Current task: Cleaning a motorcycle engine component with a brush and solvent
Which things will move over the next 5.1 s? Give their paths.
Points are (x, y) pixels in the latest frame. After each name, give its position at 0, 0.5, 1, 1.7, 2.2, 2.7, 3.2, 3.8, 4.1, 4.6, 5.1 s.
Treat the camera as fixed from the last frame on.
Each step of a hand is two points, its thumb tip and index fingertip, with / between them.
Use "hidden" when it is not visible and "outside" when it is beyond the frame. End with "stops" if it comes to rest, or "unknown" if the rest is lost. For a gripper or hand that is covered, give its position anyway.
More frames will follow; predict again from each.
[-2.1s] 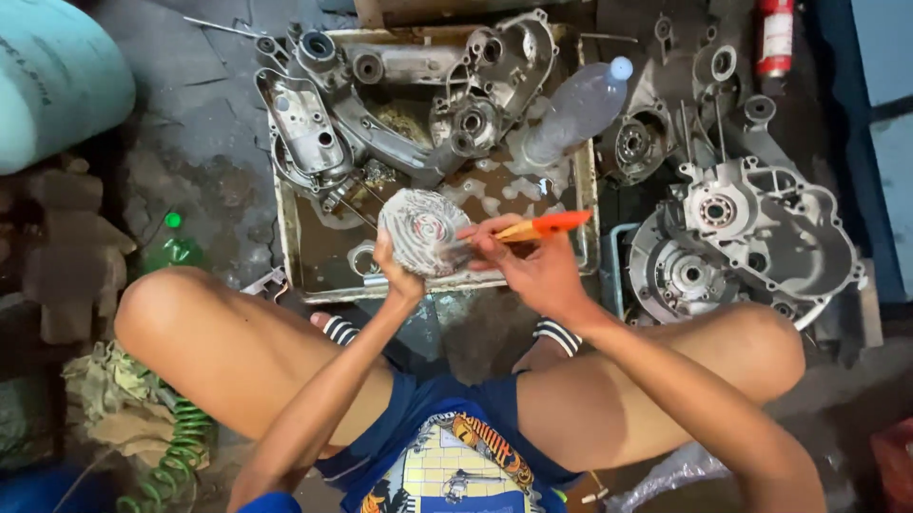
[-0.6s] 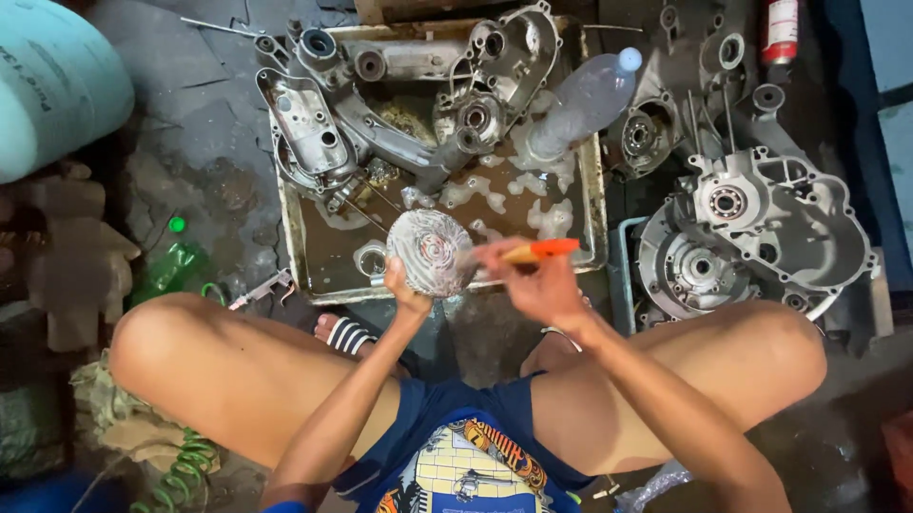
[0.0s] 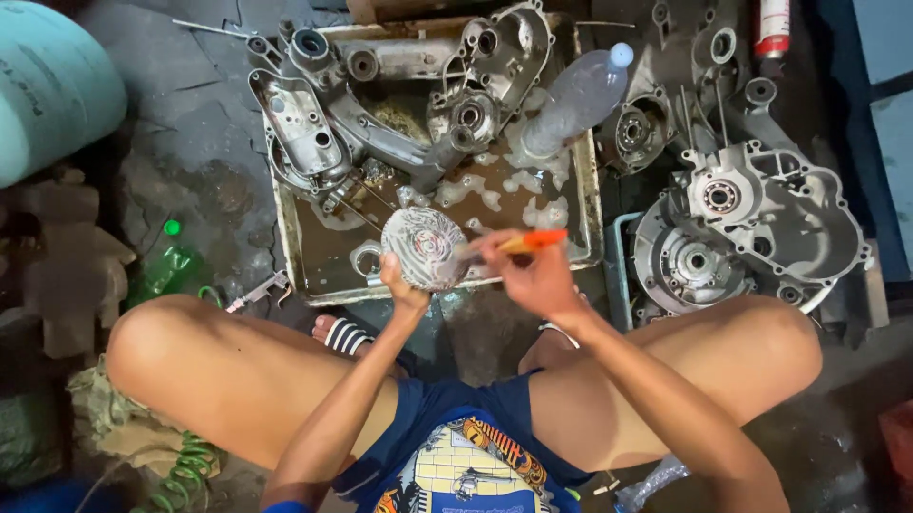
round metal gear cluster with shaft: (425, 249) (426, 248) (434, 257) (462, 278) (465, 281) (465, 282) (462, 282) (462, 281) (457, 276) (448, 259) (443, 258)
paintbrush with orange-tipped wooden handle: (511, 244) (516, 236) (508, 244) (518, 240) (509, 276) (514, 269) (520, 247) (517, 261) (515, 274) (519, 275) (520, 255)
left hand: (385, 256)/(416, 242) (387, 257)/(413, 247) (392, 257)/(424, 243) (416, 264)/(450, 240) (413, 259)/(451, 254) (423, 249)/(476, 251) (414, 252)/(462, 244) (415, 250)/(457, 240) (411, 251)/(456, 235) (399, 244)/(432, 224) (394, 246)/(425, 222)
right hand: (479, 251)/(477, 254) (492, 241)/(491, 241) (476, 256)/(475, 258) (480, 241)/(484, 247) (463, 293)/(468, 295) (481, 276)/(474, 277) (482, 250)/(481, 259) (479, 282)/(482, 284) (483, 295)/(488, 301) (479, 289)/(478, 296) (487, 261)/(488, 268)

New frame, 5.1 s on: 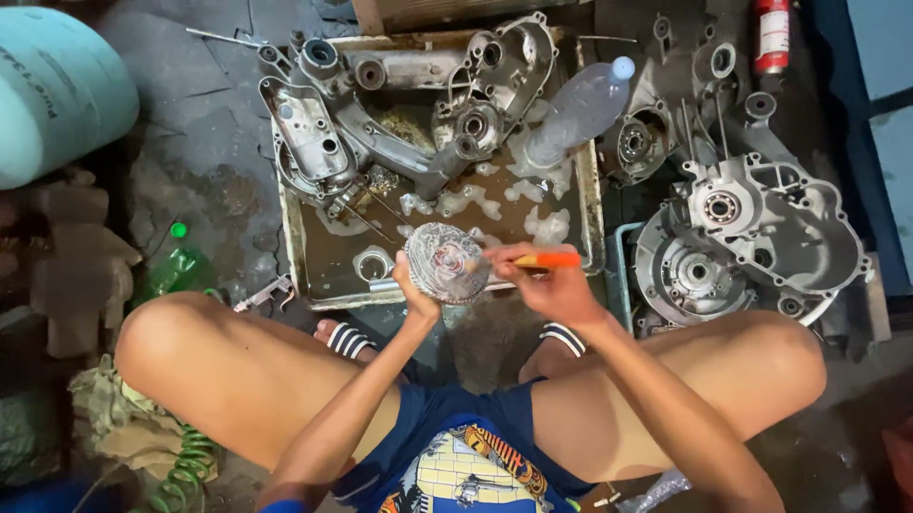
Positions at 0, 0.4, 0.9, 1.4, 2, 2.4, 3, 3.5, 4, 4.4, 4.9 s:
round metal gear cluster with shaft: (447, 264) (445, 260) (440, 262) (442, 266) (465, 283) (472, 290) (465, 285) (462, 282) (454, 275) (454, 275) (466, 288)
paintbrush with orange-tipped wooden handle: (524, 261) (523, 262) (536, 265) (532, 271) (526, 287) (528, 293) (524, 293) (523, 281) (528, 282) (534, 276) (529, 273)
left hand: (399, 252)/(429, 229) (396, 253)/(427, 229) (389, 257)/(416, 227) (393, 257)/(426, 227) (436, 273)/(475, 256) (424, 265)/(473, 258) (418, 265)/(464, 247) (408, 255)/(453, 246) (401, 257)/(439, 238) (404, 258)/(444, 236) (421, 271)/(460, 259)
right hand: (491, 266)/(491, 272) (485, 264)/(483, 266) (494, 281)/(494, 287) (495, 268)/(494, 278) (483, 285)/(480, 292) (487, 299)/(485, 306) (484, 300)/(482, 308) (481, 278)/(481, 286) (488, 294)/(492, 300) (498, 278)/(498, 287) (485, 278)/(487, 287)

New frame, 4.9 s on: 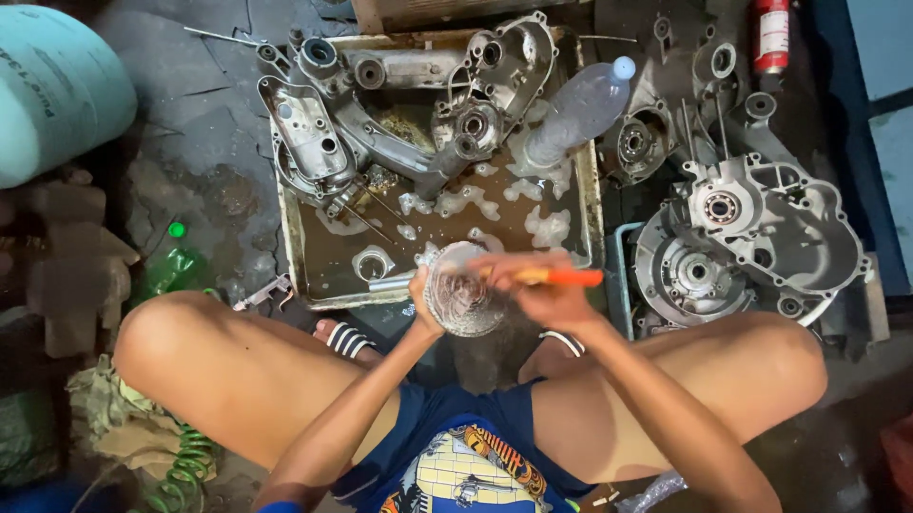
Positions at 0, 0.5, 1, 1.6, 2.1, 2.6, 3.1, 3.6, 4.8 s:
round metal gear cluster with shaft: (465, 289) (467, 287) (463, 283) (458, 279) (467, 287) (468, 288) (468, 291) (467, 285) (449, 273)
left hand: (420, 271)/(459, 260) (423, 269)/(463, 248) (412, 264)/(459, 242) (408, 259)/(451, 237) (424, 264)/(472, 257) (425, 257)/(468, 252) (429, 249)/(476, 260) (427, 255)/(471, 246) (394, 258)/(422, 241)
right hand: (486, 280)/(487, 289) (475, 279)/(475, 286) (483, 266)/(484, 276) (481, 268)/(479, 271) (481, 294)/(477, 298) (475, 284)/(476, 292) (485, 281)/(484, 289) (492, 304)/(489, 307) (504, 292)/(501, 295)

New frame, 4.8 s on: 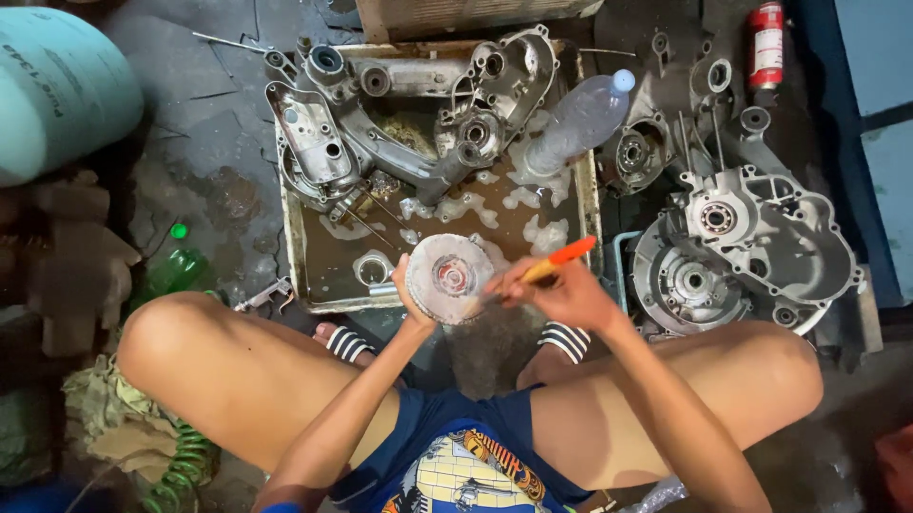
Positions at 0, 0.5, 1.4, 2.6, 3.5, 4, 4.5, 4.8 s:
round metal gear cluster with shaft: (449, 278) (459, 286) (462, 288) (462, 289) (472, 293) (476, 296) (467, 280) (460, 270)
paintbrush with orange-tipped wooden handle: (534, 274) (528, 267) (518, 288) (516, 287) (525, 280) (525, 290) (521, 313) (516, 319)
left hand: (395, 262)/(423, 246) (413, 264)/(458, 247) (414, 262)/(455, 249) (419, 263)/(458, 249) (431, 267)/(465, 269) (447, 252)/(478, 258) (440, 253)/(446, 253) (422, 243)/(446, 262)
right hand: (506, 294)/(504, 298) (489, 282)/(491, 288) (477, 301)/(480, 307) (476, 303)/(478, 303) (471, 296)/(472, 297) (478, 285)/(483, 296) (486, 312)/(478, 314) (481, 319)/(480, 318)

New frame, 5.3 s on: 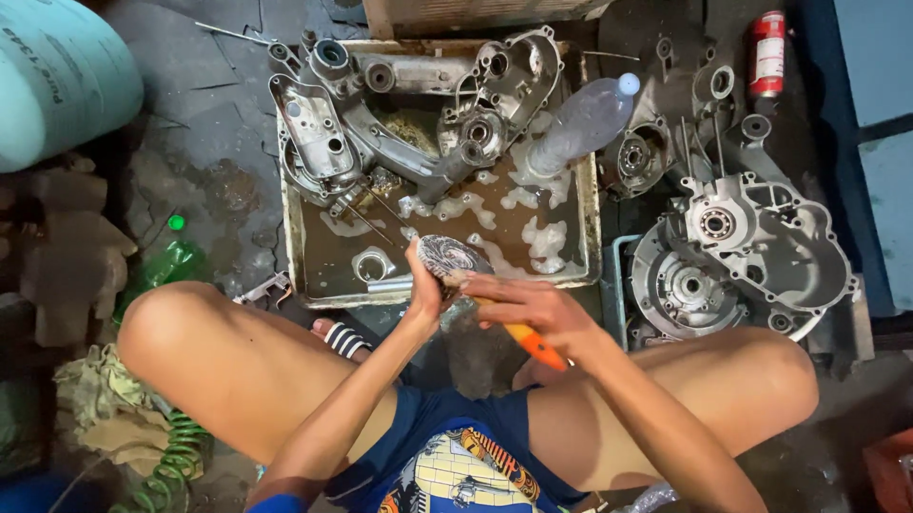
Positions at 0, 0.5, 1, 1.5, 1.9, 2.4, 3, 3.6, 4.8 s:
round metal gear cluster with shaft: (452, 264) (444, 257) (441, 258) (434, 255) (432, 252) (434, 252) (437, 254) (440, 267) (453, 274)
paintbrush with orange-tipped wooden handle: (509, 323) (536, 293) (548, 270) (548, 279) (547, 273) (543, 285) (562, 261) (565, 246) (563, 251)
left hand: (413, 224)/(452, 245) (392, 238)/(436, 253) (387, 241)/(440, 253) (381, 253)/(435, 263) (377, 253)/(439, 259) (387, 252)/(444, 261) (410, 253)/(459, 261) (414, 252)/(458, 262) (404, 243)/(440, 236)
right hand: (489, 343)/(482, 327) (505, 290)/(501, 292) (500, 273)/(504, 267) (496, 272)/(502, 275) (516, 262)/(511, 265) (507, 281)/(499, 280) (532, 256)/(525, 256) (541, 241)/(536, 241) (527, 251)/(528, 253)

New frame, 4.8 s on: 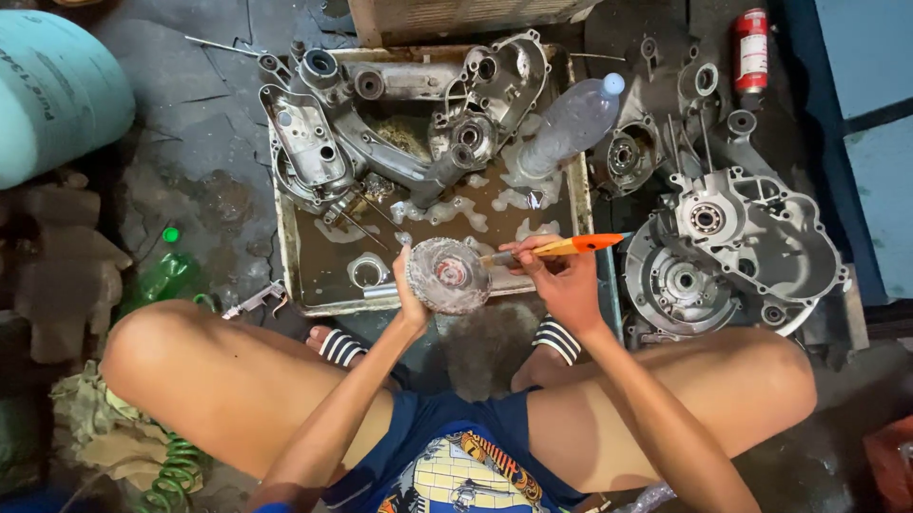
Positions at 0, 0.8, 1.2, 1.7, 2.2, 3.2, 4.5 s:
round metal gear cluster with shaft: (448, 276) (459, 283) (463, 281) (468, 288) (493, 273) (461, 284) (420, 245)
paintbrush with orange-tipped wooden handle: (553, 248) (475, 293) (478, 296) (500, 279) (527, 277) (508, 257) (505, 257)
left hand: (397, 247)/(433, 239) (434, 259)/(456, 283) (440, 253)/(474, 273) (447, 243)/(482, 288) (458, 234)/(481, 310) (418, 257)/(461, 247) (379, 234)/(430, 201)
right hand: (518, 249)/(519, 251) (462, 317)/(459, 267) (469, 308)/(470, 279) (472, 288)/(481, 277) (507, 256)/(498, 258) (489, 257)/(498, 289) (498, 247)/(501, 267)

